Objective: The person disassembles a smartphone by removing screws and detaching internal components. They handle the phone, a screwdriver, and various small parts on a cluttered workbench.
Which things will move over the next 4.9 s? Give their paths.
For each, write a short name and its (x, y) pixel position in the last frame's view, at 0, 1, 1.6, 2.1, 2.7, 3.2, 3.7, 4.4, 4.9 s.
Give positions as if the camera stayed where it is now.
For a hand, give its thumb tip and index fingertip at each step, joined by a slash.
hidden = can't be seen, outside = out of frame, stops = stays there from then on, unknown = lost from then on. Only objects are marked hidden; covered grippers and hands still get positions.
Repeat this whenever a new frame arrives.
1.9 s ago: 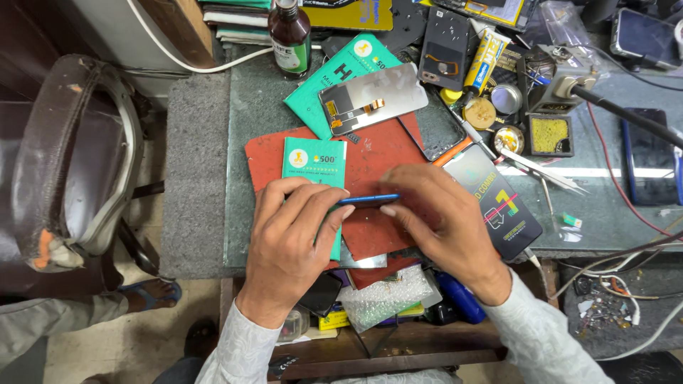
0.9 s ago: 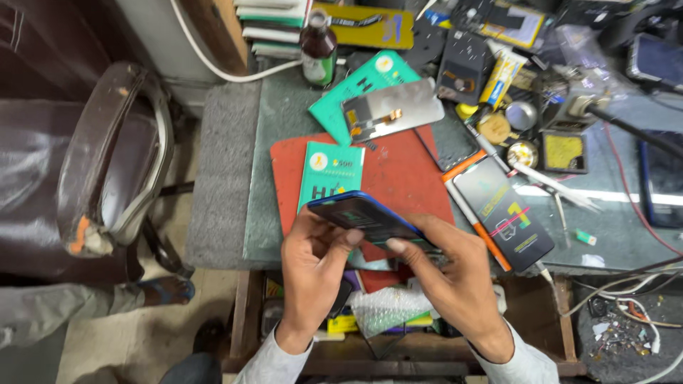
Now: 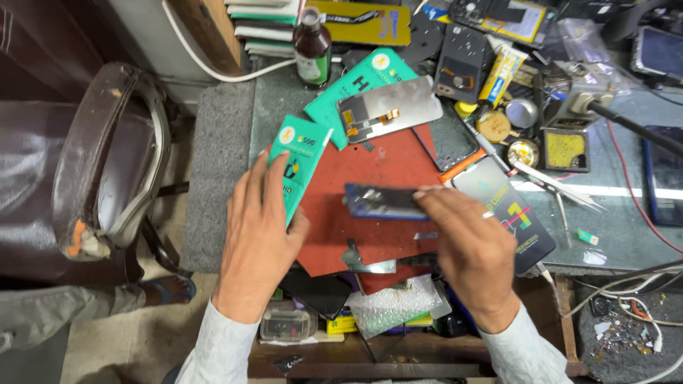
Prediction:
blue smartphone body without screen: (393, 203) (357, 208) (375, 198) stops
green screen protector box: (293, 171) (356, 198) (376, 188) stops
gray precision screwdriver with red cap: (489, 147) (489, 147) (483, 143) (506, 151) (475, 219) (479, 212) (610, 74) (518, 5) (479, 105)
left hand: (296, 216)/(281, 155) (334, 242)/(305, 176) (345, 244)/(314, 176) (362, 256)/(327, 173) (438, 213)/(453, 197) (413, 192)/(423, 186) (414, 152)/(417, 143) (367, 139)/(373, 127) (373, 152)/(362, 123)
right hand: (443, 217)/(424, 192) (405, 216)/(377, 187) (492, 143)/(496, 137) (511, 153)/(517, 143) (501, 233)/(500, 213) (481, 209)/(495, 198) (602, 81)/(666, 50) (518, 13)/outside (458, 113)/(498, 78)

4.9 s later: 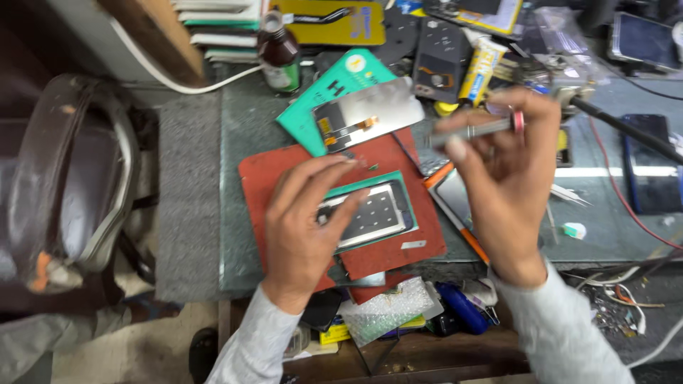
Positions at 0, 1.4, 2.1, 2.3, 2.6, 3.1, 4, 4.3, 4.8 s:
gray precision screwdriver with red cap: (472, 131) (453, 195) (403, 177) (398, 180) (400, 186) (394, 185) (398, 187) (397, 186) (453, 120)
left hand: (363, 192)/(348, 162) (379, 233)/(366, 195) (382, 250)/(361, 195) (380, 251)/(360, 196) (381, 254)/(360, 199) (383, 256)/(362, 200) (386, 254)/(366, 200) (385, 254)/(365, 198) (381, 251)/(361, 192)
right hand: (452, 146)/(494, 110) (440, 198)/(473, 165) (411, 183)/(406, 143) (403, 185)/(396, 142) (392, 181)/(388, 154) (397, 177)/(391, 147) (412, 182)/(388, 155) (392, 179)/(389, 152) (487, 28)/(505, 23)

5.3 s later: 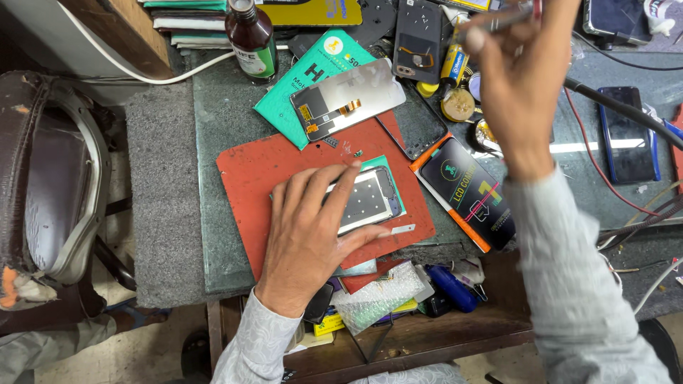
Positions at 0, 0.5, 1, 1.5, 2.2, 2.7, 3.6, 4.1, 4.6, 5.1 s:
gray precision screwdriver with red cap: (502, 19) (420, 183) (424, 188) (421, 199) (427, 159) (414, 157) (414, 158) (410, 159) (449, 99) (491, 34)
left hand: (386, 234)/(353, 170) (360, 199)/(348, 187) (363, 204)/(359, 194) (377, 208)/(377, 197) (397, 232)/(370, 180) (392, 231)/(364, 179) (392, 230)/(363, 179) (391, 231)/(362, 181) (383, 229)/(354, 178) (378, 224)/(347, 177)
right hand: (474, 36)/outside (413, 189)/(447, 169) (412, 196)/(446, 171) (418, 214)/(446, 174) (428, 169)/(444, 124) (414, 167)/(419, 120) (414, 153)/(410, 126) (397, 154)/(404, 117) unknown

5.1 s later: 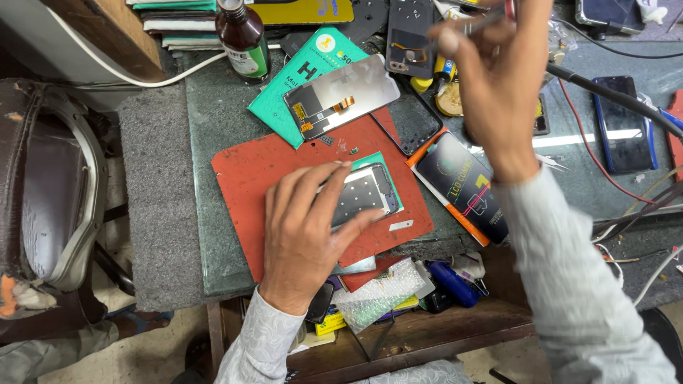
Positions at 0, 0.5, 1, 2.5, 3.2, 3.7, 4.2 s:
gray precision screwdriver with red cap: (482, 19) (412, 186) (416, 191) (406, 206) (416, 189) (406, 186) (394, 183)
left hand: (376, 215)/(343, 169) (352, 201)/(338, 186) (346, 201)/(340, 192) (350, 205)/(349, 197) (341, 195)/(333, 189) (343, 196)/(336, 191) (352, 201)/(347, 200)
right hand: (448, 37)/(486, 8) (399, 191)/(436, 175) (403, 197)/(443, 181) (387, 207)/(424, 194) (412, 191)/(429, 162) (406, 189)/(409, 154) (399, 187)/(391, 155)

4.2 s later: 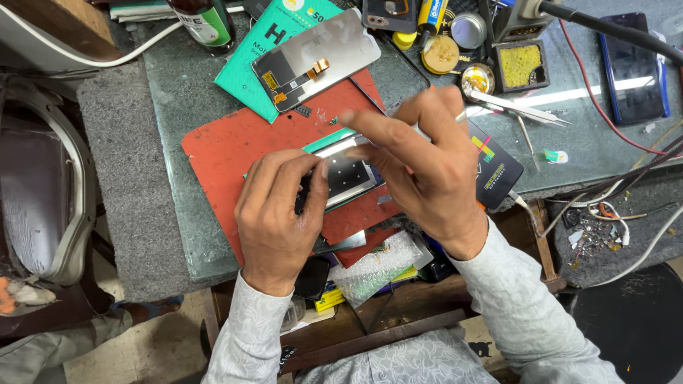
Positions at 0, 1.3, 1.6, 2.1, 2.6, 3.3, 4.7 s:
gray precision screwdriver with red cap: (361, 140) (374, 143) (414, 148) (416, 155) (411, 155) (400, 157) (381, 154)
left hand: (322, 165)/(315, 164) (333, 180)/(327, 172) (334, 179)/(330, 171) (347, 187)/(342, 177) (346, 188)/(341, 181) (334, 177)/(330, 158) (331, 177)/(329, 158)
right hand: (368, 145)/(352, 107) (374, 150)/(374, 106) (397, 159)/(437, 114) (405, 162)/(444, 118) (401, 164)/(435, 126) (400, 163)/(408, 117) (388, 158)/(373, 118)

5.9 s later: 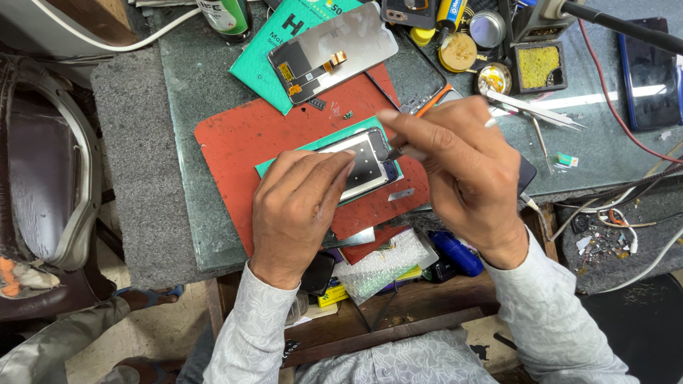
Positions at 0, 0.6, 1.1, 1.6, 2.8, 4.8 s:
left hand: (346, 171)/(348, 154) (348, 171)/(347, 154) (377, 197)/(355, 149) (380, 194)/(359, 146) (376, 194)/(351, 135) (349, 165)/(318, 124)
right hand: (401, 146)/(385, 111) (401, 150)/(391, 117) (397, 154)/(393, 121) (402, 150)/(391, 126) (402, 158)/(407, 137) outside

